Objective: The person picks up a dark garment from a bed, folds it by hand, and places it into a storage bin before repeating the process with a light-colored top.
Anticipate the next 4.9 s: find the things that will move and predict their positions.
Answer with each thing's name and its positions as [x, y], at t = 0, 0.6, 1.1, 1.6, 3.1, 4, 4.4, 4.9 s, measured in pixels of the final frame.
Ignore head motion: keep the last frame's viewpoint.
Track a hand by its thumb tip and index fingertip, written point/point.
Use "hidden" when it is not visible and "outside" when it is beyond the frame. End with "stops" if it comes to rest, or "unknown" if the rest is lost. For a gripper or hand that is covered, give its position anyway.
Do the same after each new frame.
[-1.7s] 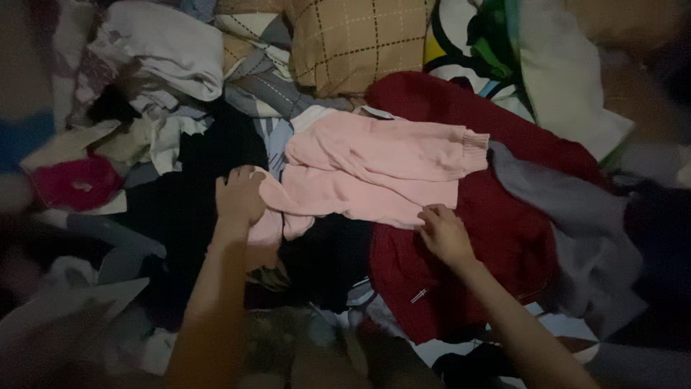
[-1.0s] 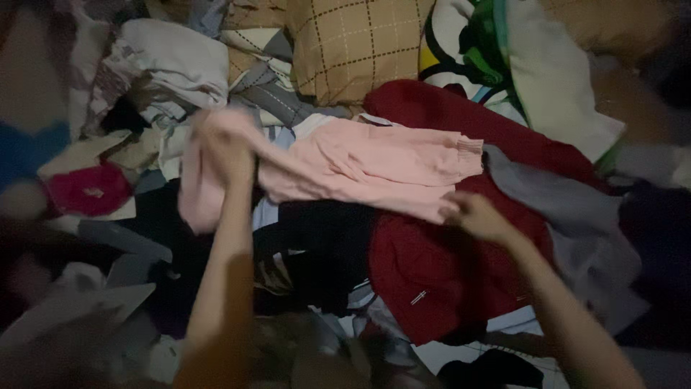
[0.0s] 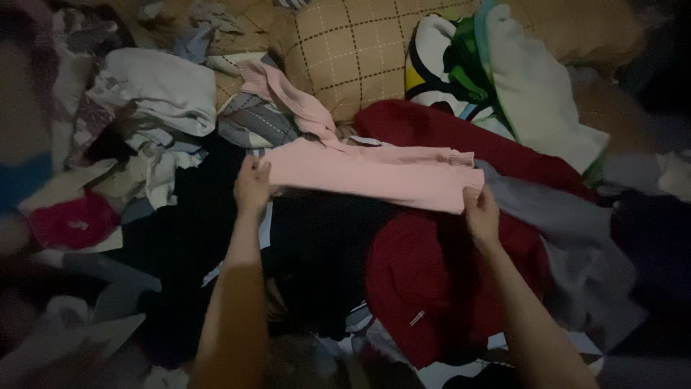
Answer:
pink sweater with white collar: [365, 176] [349, 181] [347, 173] [351, 174] [360, 176] [365, 179] [371, 180] [364, 181]
left hand: [270, 166]/[263, 167] [287, 179]/[267, 178] [328, 188]/[313, 159] [323, 201]/[319, 170] [318, 204]/[321, 177] [295, 153]/[316, 175] [283, 176]/[296, 178] [357, 165]/[351, 147]
right hand: [468, 187]/[466, 178] [354, 153]/[363, 153] [324, 119]/[327, 120] [315, 107]/[327, 107] [388, 89]/[383, 93] [492, 224]/[471, 211] [471, 188]/[479, 168] [447, 187]/[443, 192]

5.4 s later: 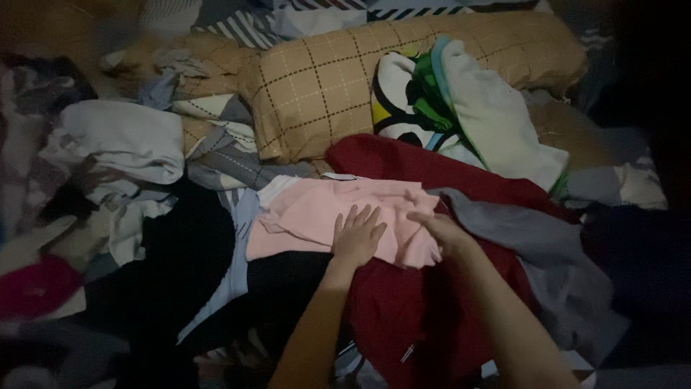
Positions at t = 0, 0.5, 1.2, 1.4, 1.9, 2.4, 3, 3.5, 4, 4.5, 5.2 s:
pink sweater with white collar: [343, 218] [311, 214] [305, 213] [296, 215] [183, 316] outside outside outside hidden outside outside
left hand: [384, 226]/[377, 207] [328, 202]/[335, 198] [308, 188]/[301, 178] [298, 189]/[300, 185] [142, 343]/[189, 306] outside outside outside unknown
right hand: [411, 216]/[413, 221] [332, 170]/[324, 176] [349, 192]/[355, 205] [314, 196]/[329, 191] [132, 381]/[132, 362] outside outside unknown

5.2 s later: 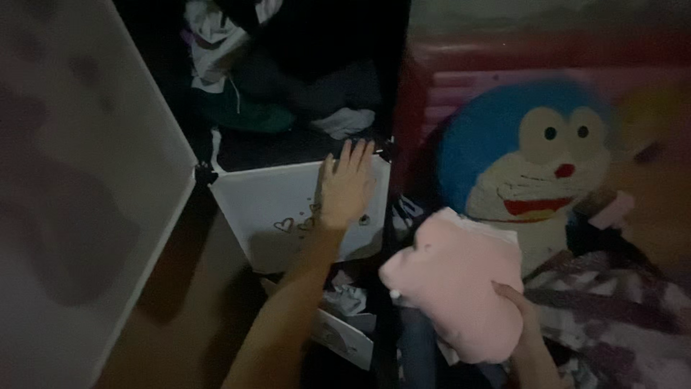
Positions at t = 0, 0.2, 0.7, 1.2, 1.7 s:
pink sweater with white collar: [459, 283] [464, 282] [458, 285] [448, 281] [352, 254]
white cabinet door with hearts: [302, 218] [301, 222] [300, 222] [300, 274] [177, 322]
left hand: [371, 182]/[368, 143] [368, 180]/[367, 147] [373, 180]/[368, 157] [353, 259]/[353, 258] [293, 321]/[275, 311]
right hand: [494, 282]/[480, 281] [503, 279]/[488, 278] [497, 279]/[482, 280] [473, 273]/[456, 272] [377, 245]/[369, 243]

